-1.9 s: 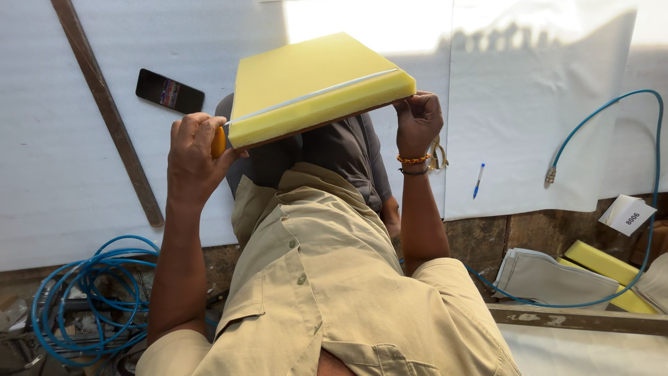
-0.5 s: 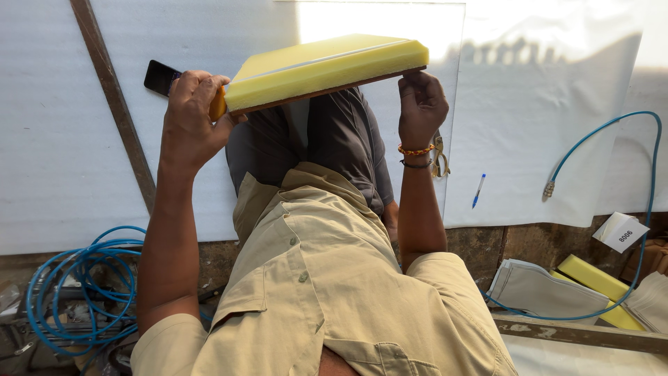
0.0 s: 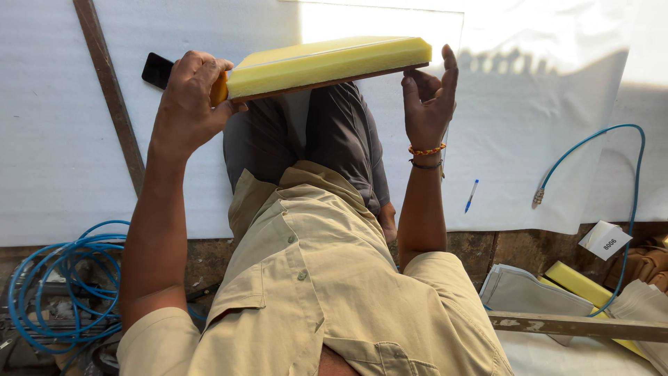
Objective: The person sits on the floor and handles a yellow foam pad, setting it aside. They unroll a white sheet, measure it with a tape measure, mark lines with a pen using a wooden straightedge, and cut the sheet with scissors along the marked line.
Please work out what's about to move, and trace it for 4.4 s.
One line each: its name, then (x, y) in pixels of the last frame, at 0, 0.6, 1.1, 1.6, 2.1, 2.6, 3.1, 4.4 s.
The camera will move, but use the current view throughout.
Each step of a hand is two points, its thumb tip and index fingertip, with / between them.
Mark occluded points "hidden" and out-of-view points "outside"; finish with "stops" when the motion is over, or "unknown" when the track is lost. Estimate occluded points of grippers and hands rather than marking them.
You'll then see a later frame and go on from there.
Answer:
large yellow foam pad: (327, 66) (344, 46) (364, 29) (359, 39) (354, 44) (353, 47) (352, 53) (345, 55)
orange tape measure: (218, 89) (241, 73) (306, 114) (337, 92) (331, 97) (329, 107) (331, 112) (290, 135)
left hand: (245, 104)/(231, 65) (265, 88)/(246, 46) (311, 103)/(310, 99) (317, 85)/(333, 69) (310, 89)/(324, 72) (309, 98)/(317, 84) (314, 106)/(321, 88) (280, 116)/(291, 117)
right hand: (408, 79)/(448, 47) (420, 45)/(436, 10) (451, 18)/outside (444, 40)/outside (437, 54)/(450, 12) (434, 63)/(446, 23) (432, 70)/(445, 30) (419, 65)/(444, 28)

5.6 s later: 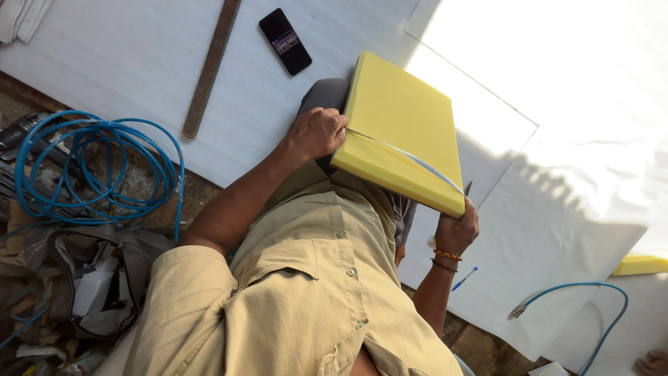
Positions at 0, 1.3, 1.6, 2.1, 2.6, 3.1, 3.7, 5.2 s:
large yellow foam pad: (402, 131) (407, 124) (403, 126) (406, 125) (329, 54) (109, 22) (160, 72) hidden
orange tape measure: (340, 128) (345, 154) (324, 141) (331, 147) (254, 137) (164, 126) (160, 142) (334, 107)
left hand: (341, 131)/(340, 127) (361, 169)/(359, 128) (340, 138)/(335, 126) (356, 151)/(337, 144) (269, 123)/(272, 116) (148, 91)/(148, 86) (173, 110)/(181, 118) (345, 117)/(341, 113)
right hand: (449, 202)/(462, 194) (446, 170)/(448, 163) (466, 177)/(464, 175) (453, 176)/(449, 169) (405, 78)/(408, 52) (378, 129)/(376, 117) (401, 228)/(396, 232) (546, 374)/(547, 373)

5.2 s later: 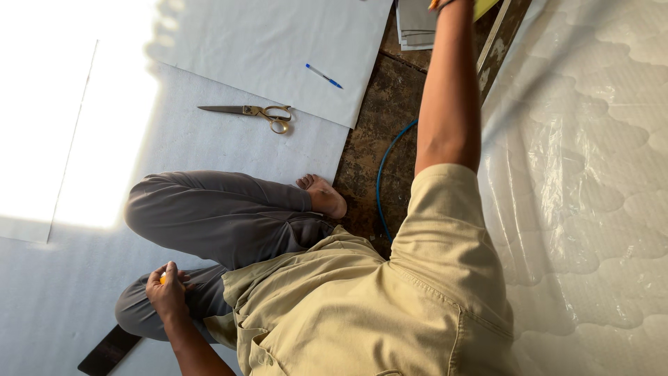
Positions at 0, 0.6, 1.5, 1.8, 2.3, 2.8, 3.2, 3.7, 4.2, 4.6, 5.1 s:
orange tape measure: (164, 278) (172, 280) (175, 281) (184, 278) (193, 273) (190, 262) (187, 258) (184, 256) (187, 256) (187, 257) (186, 261)
brass-handled scissors: (253, 111) (253, 111) (253, 111) (253, 111) (258, 107) (260, 106) (270, 122) (258, 126) (269, 126) stops
left hand: (171, 263)/(172, 264) (184, 269)/(176, 261) (181, 265)/(178, 267) (185, 266)/(183, 263) (191, 261)/(193, 258) (188, 250)/(191, 248) (183, 245)/(187, 244) (181, 244)/(188, 246) (184, 243)/(189, 245) (183, 246)/(189, 245) (182, 250)/(185, 247)
right hand: outside (265, 176)/(282, 185) (227, 187)/(242, 172) (234, 178)/(250, 165) (266, 113)/(268, 88) (275, 114)/(273, 99) (278, 134)/(279, 117) (238, 154)/(254, 154) (259, 174)/(268, 183) (258, 169)/(272, 181) (260, 164)/(281, 178)

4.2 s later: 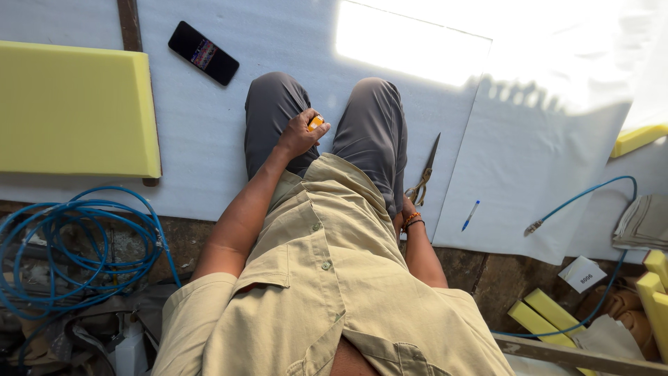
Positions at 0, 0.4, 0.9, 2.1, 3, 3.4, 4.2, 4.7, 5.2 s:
orange tape measure: (315, 123) (317, 124) (314, 125) (311, 125) (297, 126) (293, 125) (311, 125) (313, 121) (304, 119)
blue and white pen: (470, 216) (470, 216) (470, 216) (470, 216) (470, 216) (470, 216) (474, 211) (459, 170) (407, 165)
left hand: (332, 122)/(324, 122) (332, 123)/(325, 123) (331, 125)/(326, 122) (327, 123)/(323, 121) (313, 119)/(310, 120) (308, 119)/(305, 119) (325, 124)/(320, 124) (328, 121)/(321, 120) (318, 115)/(316, 112)
right hand: (390, 175)/(376, 180) (397, 175)/(380, 184) (400, 175)/(381, 190) (398, 172)/(378, 185) (395, 185)/(391, 193) (431, 201)/(431, 206) (466, 215)/(477, 218) (457, 167)/(464, 171) (404, 164)/(411, 165)

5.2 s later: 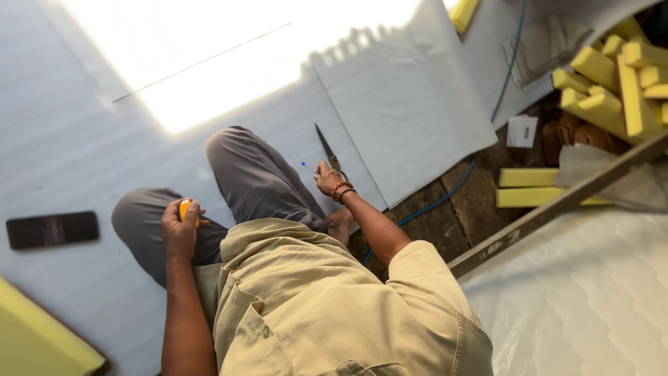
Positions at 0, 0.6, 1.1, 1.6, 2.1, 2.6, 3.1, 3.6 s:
orange tape measure: (187, 211) (186, 209) (187, 209) (188, 208) (191, 207) (196, 201) (176, 140) (117, 121)
blue and white pen: (311, 170) (321, 183) (326, 204) (328, 208) (331, 208) (312, 128) (173, 107) outside
left hand: (195, 198)/(194, 196) (194, 197)/(194, 195) (195, 197)/(194, 195) (196, 198)/(195, 195) (200, 195)/(198, 193) (202, 190)/(203, 184) (187, 122)/(147, 118) (139, 115)/(144, 127)
right hand: (309, 171)/(315, 168) (308, 201)/(318, 200) (319, 224)/(326, 219) (323, 230)/(332, 224) (325, 228)/(335, 218) (299, 134)/(301, 139) (170, 127)/(174, 121) outside

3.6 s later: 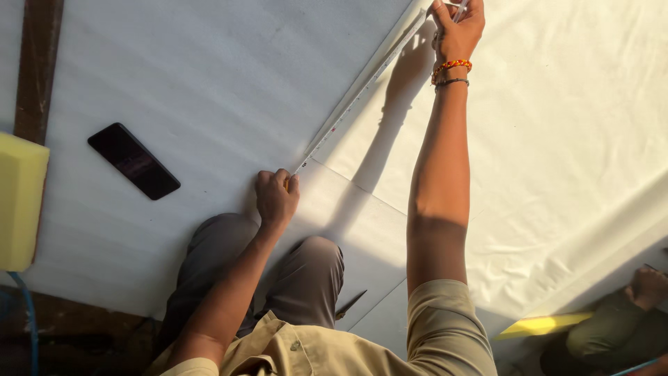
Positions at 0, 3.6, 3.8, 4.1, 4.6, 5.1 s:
orange tape measure: (286, 184) (298, 171) (299, 171) (297, 173) (395, 248) (393, 317)
blue and white pen: (459, 10) hidden outside (401, 152) (400, 259) (386, 315)
left hand: (301, 170)/(292, 175) (310, 159)/(297, 170) (310, 160)/(297, 169) (310, 163)/(299, 168) (405, 234)/(405, 241) (446, 247)/(435, 242)

